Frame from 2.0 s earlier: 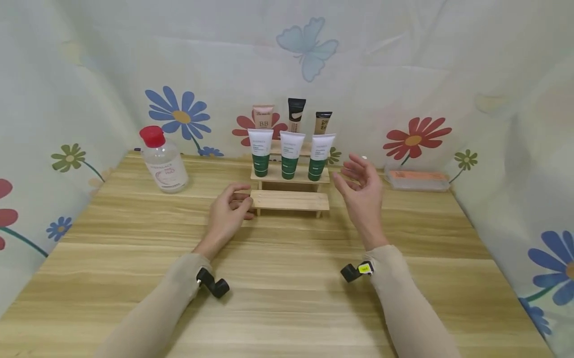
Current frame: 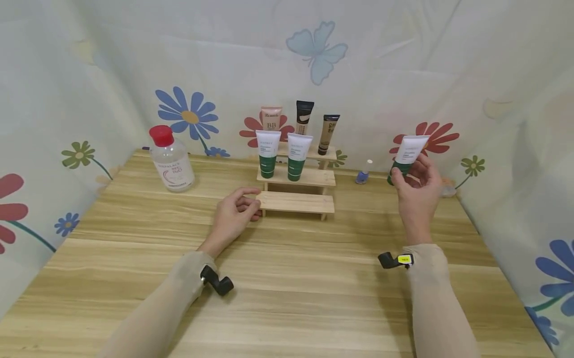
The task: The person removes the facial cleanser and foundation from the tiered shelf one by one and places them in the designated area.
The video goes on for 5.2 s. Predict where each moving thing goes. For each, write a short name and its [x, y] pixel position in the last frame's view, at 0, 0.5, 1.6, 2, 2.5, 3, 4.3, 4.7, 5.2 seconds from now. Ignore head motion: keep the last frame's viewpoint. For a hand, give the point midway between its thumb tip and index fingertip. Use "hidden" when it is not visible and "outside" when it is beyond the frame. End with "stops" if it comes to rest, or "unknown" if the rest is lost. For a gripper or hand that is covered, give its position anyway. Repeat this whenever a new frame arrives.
white and green cleanser tube: [404, 159] [457, 176] [444, 209] [438, 213] [435, 216] [437, 217] [436, 222] stops
right hand: [393, 160] [446, 176] [437, 208] [431, 213] [428, 215] [434, 212] [372, 155] [334, 151] [305, 155]

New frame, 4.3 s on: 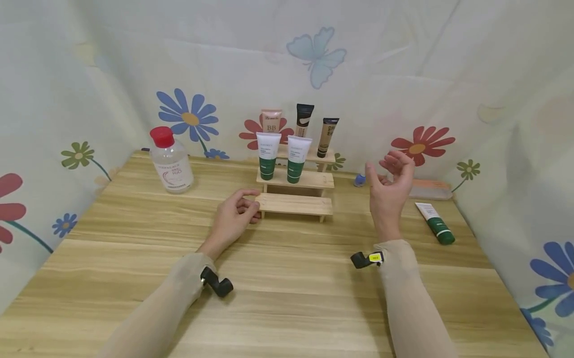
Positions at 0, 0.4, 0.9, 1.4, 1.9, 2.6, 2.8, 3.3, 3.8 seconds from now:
white and green cleanser tube: [297, 159] [297, 159] [297, 159] [297, 158] [297, 160] [321, 154] [339, 154] [379, 158] [412, 168]
right hand: [371, 158] [333, 153] [304, 157] [291, 160] [291, 160] [315, 157] [332, 156] [371, 159] [403, 168]

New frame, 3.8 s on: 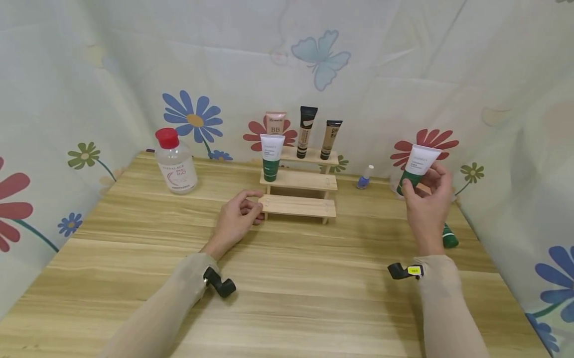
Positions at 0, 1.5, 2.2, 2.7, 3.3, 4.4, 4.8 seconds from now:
white and green cleanser tube: [415, 170] [413, 208] [402, 217] [401, 219] [402, 220] stops
right hand: [407, 170] [404, 208] [396, 212] [395, 214] [400, 211] [386, 185] [356, 173]

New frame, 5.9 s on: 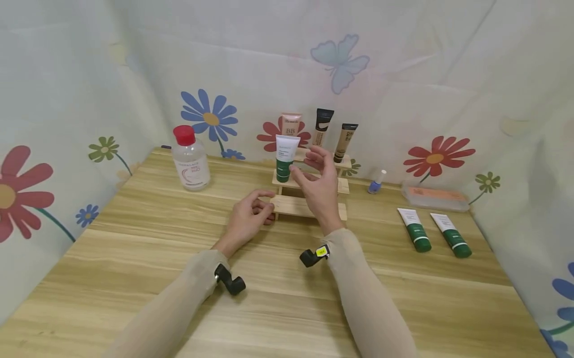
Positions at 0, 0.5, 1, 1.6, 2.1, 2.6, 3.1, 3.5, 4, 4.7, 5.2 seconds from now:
white and green cleanser tube: [285, 159] [285, 159] [285, 158] [291, 156] [329, 157] [373, 163] [402, 171] [407, 180] [398, 198] [383, 214] [376, 221]
right hand: [295, 157] [283, 154] [280, 158] [287, 156] [323, 157] [365, 164] [393, 170] [398, 179] [389, 195] [375, 210] [369, 216]

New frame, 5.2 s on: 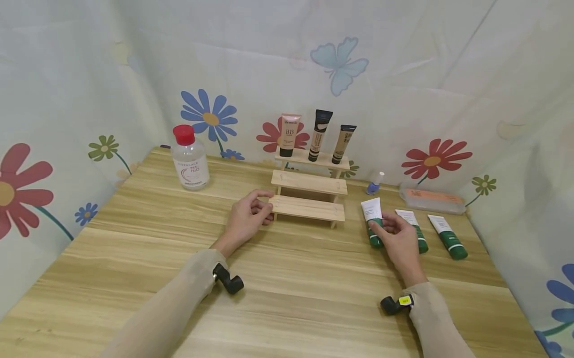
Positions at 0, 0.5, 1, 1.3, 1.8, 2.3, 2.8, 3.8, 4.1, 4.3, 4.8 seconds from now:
right hand: [367, 217] [370, 216] [376, 215] [383, 210] [381, 200] [375, 184] [357, 156] [338, 141] [337, 142] [336, 143] [345, 150]

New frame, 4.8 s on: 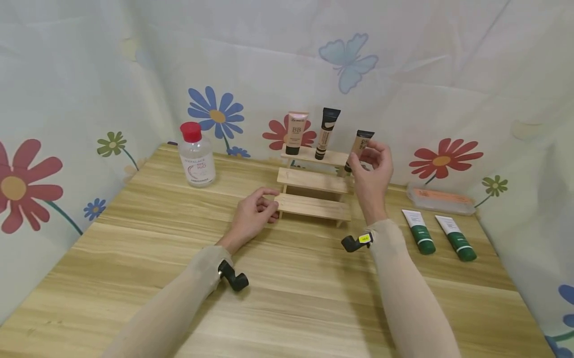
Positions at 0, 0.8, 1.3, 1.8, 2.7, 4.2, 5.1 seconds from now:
small beige and black foundation tube: [358, 150] [368, 171] [386, 177] [419, 187] [461, 215] [479, 287] [472, 289]
right hand: [352, 149] [362, 168] [380, 174] [412, 183] [454, 210] [468, 278] [464, 279]

